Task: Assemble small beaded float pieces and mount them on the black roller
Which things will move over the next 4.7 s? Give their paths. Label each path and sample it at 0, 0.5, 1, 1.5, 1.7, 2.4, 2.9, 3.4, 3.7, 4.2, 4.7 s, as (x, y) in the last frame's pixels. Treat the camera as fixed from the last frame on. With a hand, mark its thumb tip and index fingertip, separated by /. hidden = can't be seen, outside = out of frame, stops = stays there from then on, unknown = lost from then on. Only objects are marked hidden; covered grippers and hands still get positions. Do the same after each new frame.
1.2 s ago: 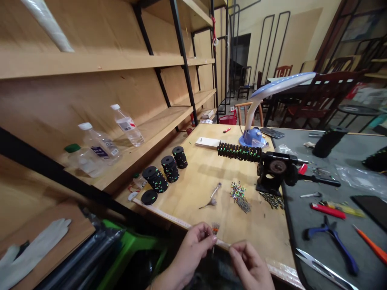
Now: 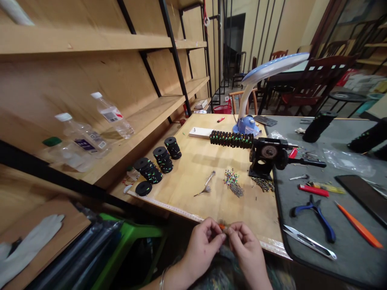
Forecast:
left hand: (226, 235)/(219, 237) (226, 234)/(219, 236) (229, 234)/(220, 236) (230, 233)/(222, 237) (231, 234)/(221, 236) (230, 235)/(223, 224) (226, 235)/(222, 234) (225, 236)/(223, 235) (227, 238)/(224, 237) (229, 241)/(228, 238) (231, 239)/(229, 237)
right hand: (228, 225)/(229, 235) (229, 226)/(227, 232) (231, 226)/(229, 233) (227, 229)/(226, 233) (228, 229)/(227, 235) (234, 235)/(233, 243) (229, 238)/(230, 249) (226, 236)/(228, 248) (227, 234)/(229, 246) (229, 231)/(227, 237) (232, 230)/(230, 238)

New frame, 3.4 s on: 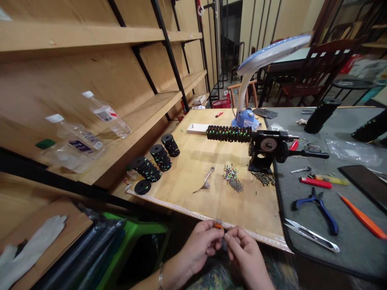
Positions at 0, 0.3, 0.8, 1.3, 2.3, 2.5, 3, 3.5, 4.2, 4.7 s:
orange-tipped bundle of float stoppers: (218, 226) (219, 227) (221, 229) (221, 230) (216, 232) (212, 230) (212, 229) (212, 230) (196, 196) (210, 222)
left hand: (225, 232)/(222, 231) (226, 234)/(224, 232) (229, 236)/(228, 234) (230, 235)/(229, 233) (223, 239)/(223, 239) (227, 237)/(225, 239) (224, 235)/(223, 237) (227, 232)/(226, 233) (206, 199)/(202, 203) (230, 227)/(226, 230)
right hand: (225, 232)/(228, 243) (226, 231)/(228, 242) (228, 228)/(227, 233) (231, 226)/(230, 234) (234, 224)/(233, 232) (231, 227)/(230, 233) (236, 225)/(234, 232) (233, 226)/(231, 231) (234, 238)/(239, 249) (234, 238)/(235, 248)

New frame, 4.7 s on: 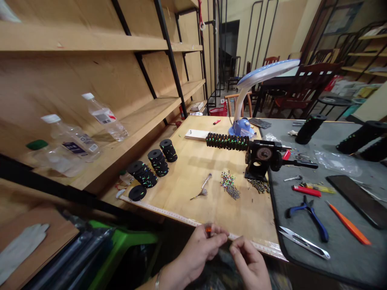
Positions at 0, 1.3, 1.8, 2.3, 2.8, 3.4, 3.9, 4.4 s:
orange-tipped bundle of float stoppers: (209, 230) hidden hidden (190, 185) stops
gray-tipped bundle of float stoppers: (210, 176) (210, 176) (211, 186) (214, 199) (222, 237) (221, 234) (226, 244) (225, 243)
left hand: (228, 235)/(223, 238) (187, 186)/(189, 186) (209, 176)/(211, 176) (216, 200)/(211, 204) (231, 242)/(223, 246) (229, 238)/(224, 243) (232, 246)/(223, 253) (232, 243)/(225, 251)

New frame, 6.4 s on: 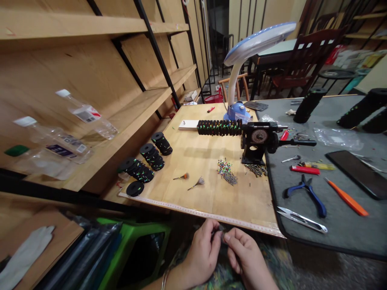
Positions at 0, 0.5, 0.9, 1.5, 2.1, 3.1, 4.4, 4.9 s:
gray-tipped bundle of float stoppers: (221, 231) (223, 233) (224, 233) (221, 232) (219, 232) (223, 234) (214, 225) (207, 208)
left hand: (218, 232)/(220, 235) (220, 235)/(223, 237) (223, 234)/(223, 239) (220, 230)/(221, 233) (219, 232)/(220, 235) (222, 237)/(223, 241) (224, 229)/(224, 235) (214, 207)/(215, 211)
right hand: (225, 230)/(228, 244) (227, 228)/(227, 237) (229, 226)/(229, 237) (226, 233)/(223, 219) (230, 238)/(230, 216) (228, 229)/(227, 236) (227, 231)/(227, 237) (227, 239)/(232, 248)

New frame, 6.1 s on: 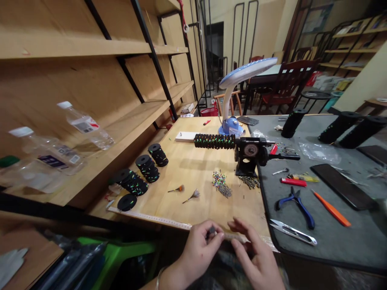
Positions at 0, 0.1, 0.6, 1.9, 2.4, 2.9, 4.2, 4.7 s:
gray-tipped bundle of float stoppers: (212, 231) (213, 234) (222, 199) (203, 227) (199, 228) (198, 227) (197, 226) (196, 229)
left hand: (223, 233)/(222, 239) (224, 232)/(224, 238) (226, 201)/(228, 203) (217, 232)/(210, 234) (213, 230)/(207, 233) (212, 229)/(206, 232) (210, 228)/(205, 231) (208, 229)/(205, 231)
right hand: (231, 242)/(230, 223) (230, 237)/(225, 222) (244, 219)/(242, 229) (220, 237)/(218, 250) (215, 234)/(214, 247) (211, 233)/(212, 246) (212, 231)/(211, 243) (212, 230)/(211, 241)

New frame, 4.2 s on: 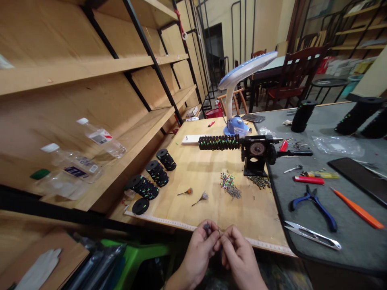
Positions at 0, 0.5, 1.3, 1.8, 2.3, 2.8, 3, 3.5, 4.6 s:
gray-tipped bundle of float stoppers: (207, 228) (206, 231) (206, 227) (186, 224) (185, 244) (200, 205) (204, 195) (202, 202) hidden
left hand: (220, 230)/(215, 233) (218, 231)/(215, 233) (216, 225)/(215, 233) (196, 227)/(195, 235) (194, 245)/(191, 255) unknown
right hand: (221, 233)/(222, 246) (221, 232)/(222, 243) (219, 234)/(221, 244) (221, 215)/(215, 219) (221, 184)/(218, 185) (223, 193)/(218, 192) (219, 196)/(217, 193) (222, 189)/(215, 189) (271, 285)/(263, 289)

